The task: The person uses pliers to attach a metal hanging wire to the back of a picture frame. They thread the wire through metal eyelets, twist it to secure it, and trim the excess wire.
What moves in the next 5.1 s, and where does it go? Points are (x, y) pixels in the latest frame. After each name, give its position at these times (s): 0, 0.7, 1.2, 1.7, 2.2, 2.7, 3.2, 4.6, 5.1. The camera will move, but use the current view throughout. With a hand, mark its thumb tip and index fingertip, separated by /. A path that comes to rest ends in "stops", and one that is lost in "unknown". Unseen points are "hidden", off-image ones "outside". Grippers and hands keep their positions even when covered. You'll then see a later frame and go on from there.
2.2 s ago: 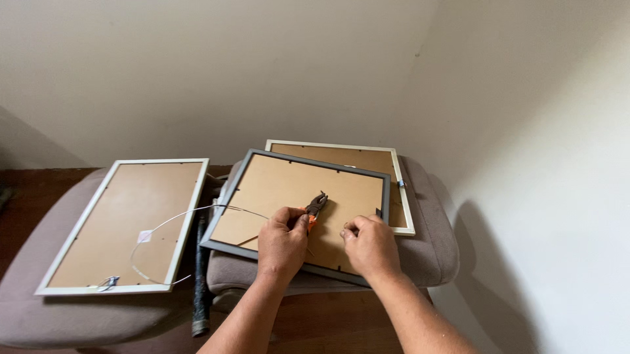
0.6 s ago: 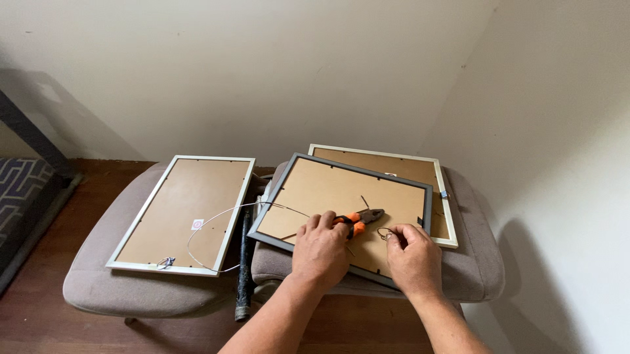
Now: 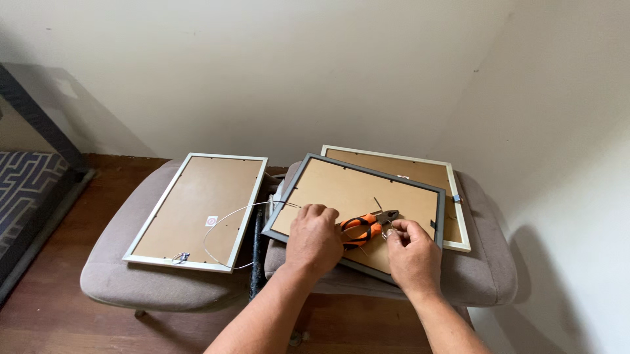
orange-handled pliers: (369, 225) (375, 228) (361, 227) (295, 189) (341, 215) (331, 200) (329, 189) (349, 213) (347, 215)
gray picture frame: (357, 214) (357, 214) (357, 214) (358, 220) (355, 217) (361, 211) (372, 217) (365, 214) (363, 210)
small wire loop: (390, 233) (395, 228) (398, 231) (403, 230) (409, 229) (412, 226) (419, 238) (401, 244) (388, 247)
long silver wire: (222, 219) (237, 199) stops
left hand: (335, 228)/(333, 216) (344, 266)/(343, 235) (338, 239)/(333, 235) (278, 207)/(282, 213) (318, 224)/(315, 223) (310, 205)/(306, 205) (312, 196)/(308, 194) (376, 239)/(374, 221) (384, 251)/(382, 243)
right hand: (391, 232)/(393, 227) (393, 231)/(397, 217) (397, 232)/(403, 222) (407, 228)/(409, 225) (413, 227)/(412, 223) (416, 226)/(414, 223) (421, 238)/(420, 236) (402, 241)/(402, 244) (395, 252)/(395, 252)

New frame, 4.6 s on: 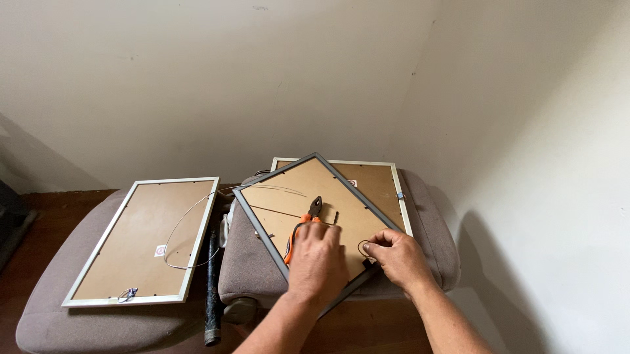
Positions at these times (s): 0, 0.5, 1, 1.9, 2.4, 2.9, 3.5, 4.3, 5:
small wire loop: (364, 248) (352, 253) (351, 257) (353, 258) (355, 259) (354, 257) stops
left hand: (338, 247)/(335, 229) (347, 257)/(345, 249) (341, 254)/(342, 248) (346, 256)/(344, 249) (356, 257)/(346, 254) (356, 256)/(346, 253) (360, 255)/(348, 252) (350, 268)/(352, 259) (349, 264)/(350, 255)
right hand: (364, 245)/(365, 248) (360, 257)/(360, 256) (362, 267)/(360, 260) (365, 265)/(364, 260) (363, 270)/(363, 261) (363, 264)/(363, 256) (361, 263)/(361, 252) (359, 260)/(361, 251) (363, 272)/(358, 249)

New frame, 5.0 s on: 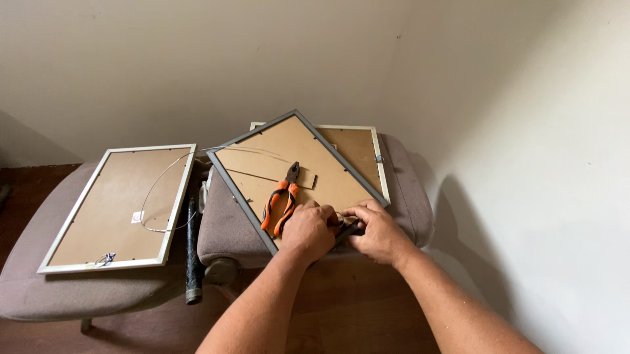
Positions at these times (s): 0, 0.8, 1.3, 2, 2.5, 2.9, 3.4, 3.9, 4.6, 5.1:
orange-handled pliers: (286, 191) (274, 181) (270, 178) (266, 163) (258, 154) (271, 165) (265, 180) (277, 192) (295, 184) (293, 187)
gray picture frame: (296, 181) (290, 180) (284, 177) (299, 163) (305, 156) (292, 172) (274, 175) (279, 176) (306, 162) (307, 158)
small wire loop: (339, 219) (282, 209) hidden hidden hidden hidden hidden hidden (266, 184) (261, 190)
left hand: (334, 231)/(335, 222) (285, 222)/(280, 214) (274, 222)/(269, 212) (247, 175)/(243, 175) (239, 169)/(235, 170) (245, 175)/(241, 180) (244, 189)/(238, 192) (262, 215)/(255, 214) (273, 193)/(269, 192) (264, 202)/(263, 198)
right hand: (347, 238)/(342, 217) (328, 235)/(335, 217) (321, 238)/(318, 201) (350, 186)/(330, 178) (357, 179)/(342, 167) (312, 215)/(300, 205) (272, 236)/(263, 232) (292, 239)/(283, 229) (335, 214)/(333, 199) (295, 237)/(294, 238)

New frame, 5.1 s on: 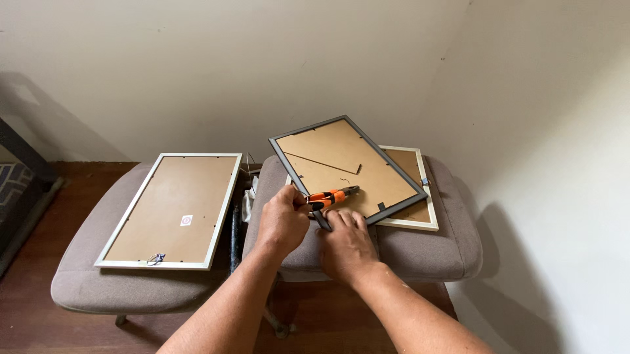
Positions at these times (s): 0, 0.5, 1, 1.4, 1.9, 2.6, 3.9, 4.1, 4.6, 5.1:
orange-handled pliers: (331, 198) (327, 200) (318, 199) (329, 201) (346, 195) (331, 185) stops
gray picture frame: (346, 170) (347, 168) (345, 169) (348, 173) (339, 179) (332, 177) (336, 173) stops
small wire loop: (300, 199) (296, 197) (296, 196) (305, 202) hidden hidden (360, 207) (359, 207) stops
left hand: (303, 210)/(302, 206) (302, 201)/(298, 203) (301, 203)/(297, 206) (309, 210)/(305, 212) (314, 215)/(311, 216) (345, 221)/(345, 209) (360, 217)/(354, 211) (360, 216)/(353, 213) (355, 216)/(350, 213) (353, 214)/(349, 214)
right hand: (329, 246)/(327, 247) (331, 240)/(325, 242) (340, 237)/(336, 239) (377, 195)/(374, 198) (370, 216)/(370, 218) (371, 212)/(365, 209) (363, 209)/(361, 208) (363, 209)/(361, 207) stops

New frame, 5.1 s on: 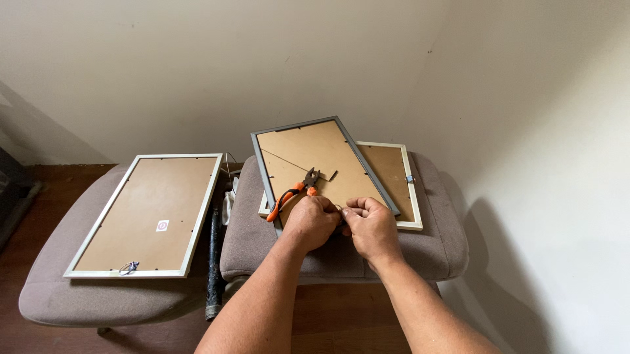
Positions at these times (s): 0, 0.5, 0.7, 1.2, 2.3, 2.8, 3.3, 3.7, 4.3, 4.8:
small wire loop: (340, 209) (349, 208) (342, 210) (339, 212) (348, 205) (347, 209) (350, 203) stops

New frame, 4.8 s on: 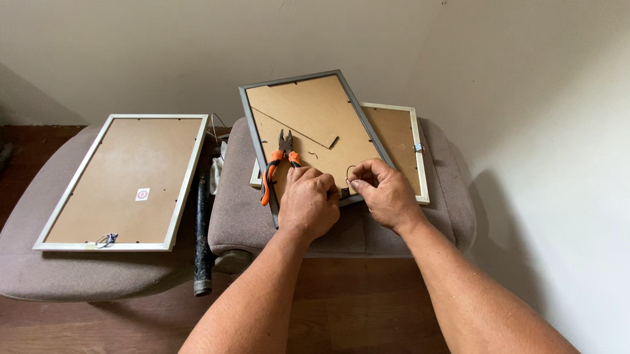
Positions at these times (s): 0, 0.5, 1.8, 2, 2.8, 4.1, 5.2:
right hand: (351, 180)/(350, 177) (352, 184)/(351, 170) (349, 185)/(347, 176) (348, 187)/(348, 177) (351, 179)/(350, 177) (353, 181)/(359, 190) (351, 188)/(352, 184)

